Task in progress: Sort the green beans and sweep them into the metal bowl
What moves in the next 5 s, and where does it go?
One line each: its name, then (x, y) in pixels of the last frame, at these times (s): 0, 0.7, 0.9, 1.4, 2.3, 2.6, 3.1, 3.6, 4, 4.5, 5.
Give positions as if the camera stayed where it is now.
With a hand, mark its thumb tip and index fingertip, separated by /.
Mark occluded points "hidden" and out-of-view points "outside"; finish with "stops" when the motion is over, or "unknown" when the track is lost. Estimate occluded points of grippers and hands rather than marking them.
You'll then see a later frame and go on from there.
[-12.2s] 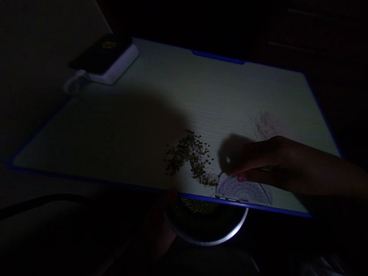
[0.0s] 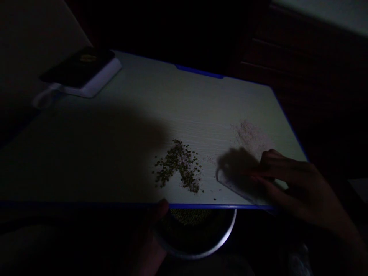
clear plastic protractor: (241, 186) (231, 195) (225, 195) (220, 207) (223, 195) (225, 188) (233, 180) (221, 197) (216, 199) (214, 207) (212, 198)
left hand: (168, 199)/(172, 192) (170, 198)/(176, 181) (169, 198)/(175, 184) (172, 198)/(176, 190) (170, 200)/(177, 189) (170, 199)/(175, 185) (170, 201)/(173, 187) (172, 198)/(177, 186) (171, 199)/(176, 186) (174, 199)/(179, 197) (173, 199)/(177, 195)
right hand: (255, 181)/(244, 178) (239, 188)/(229, 187) (232, 189)/(223, 189) (224, 200)/(217, 204) (235, 188)/(226, 189) (232, 183)/(227, 183) (240, 173)/(233, 173) (231, 194)/(223, 191) (223, 197)/(216, 195) (220, 204)/(214, 203) (220, 196)/(211, 193)

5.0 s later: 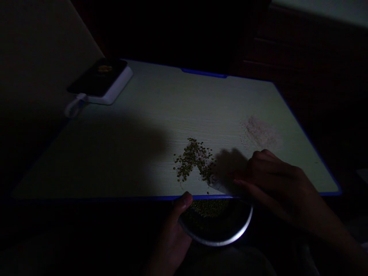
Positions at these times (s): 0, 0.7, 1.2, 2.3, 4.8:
clear plastic protractor: (231, 186) (242, 176) (248, 158) (246, 160) (243, 173)
left hand: (191, 192)/(193, 189) (190, 193)/(191, 184) (185, 191)/(188, 180) (184, 193)/(186, 181) (186, 191)/(189, 179)
right hand: (238, 184)/(230, 182) (253, 173)/(246, 172) (256, 152)/(248, 150) (255, 155)/(247, 152) (254, 173)/(249, 176)

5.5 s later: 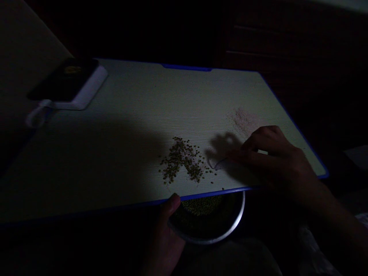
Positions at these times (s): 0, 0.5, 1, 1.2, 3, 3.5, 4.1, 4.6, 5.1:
clear plastic protractor: (233, 165) (232, 161) (229, 174) (236, 160) (227, 168) (225, 172) (223, 174) (220, 178) (223, 184)
right hand: (241, 160)/(230, 158) (242, 160)/(232, 157) (235, 172)/(229, 170) (245, 160)/(238, 159) (230, 164)/(223, 164) (229, 167)/(223, 167) (227, 168)/(220, 169) (223, 172)/(213, 169) (229, 179)/(221, 177)

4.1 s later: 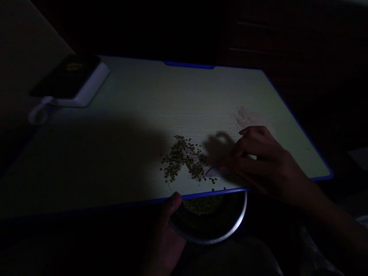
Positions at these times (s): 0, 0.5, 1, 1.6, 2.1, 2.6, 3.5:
clear plastic protractor: (225, 173) (223, 177) (226, 184) (225, 192) (223, 178) (229, 169) (231, 154)
right hand: (229, 168)/(222, 168) (225, 171)/(216, 168) (231, 178)/(223, 176) (234, 190)/(223, 186) (234, 173)/(227, 172) (240, 163)/(233, 164) (237, 152)/(228, 148)

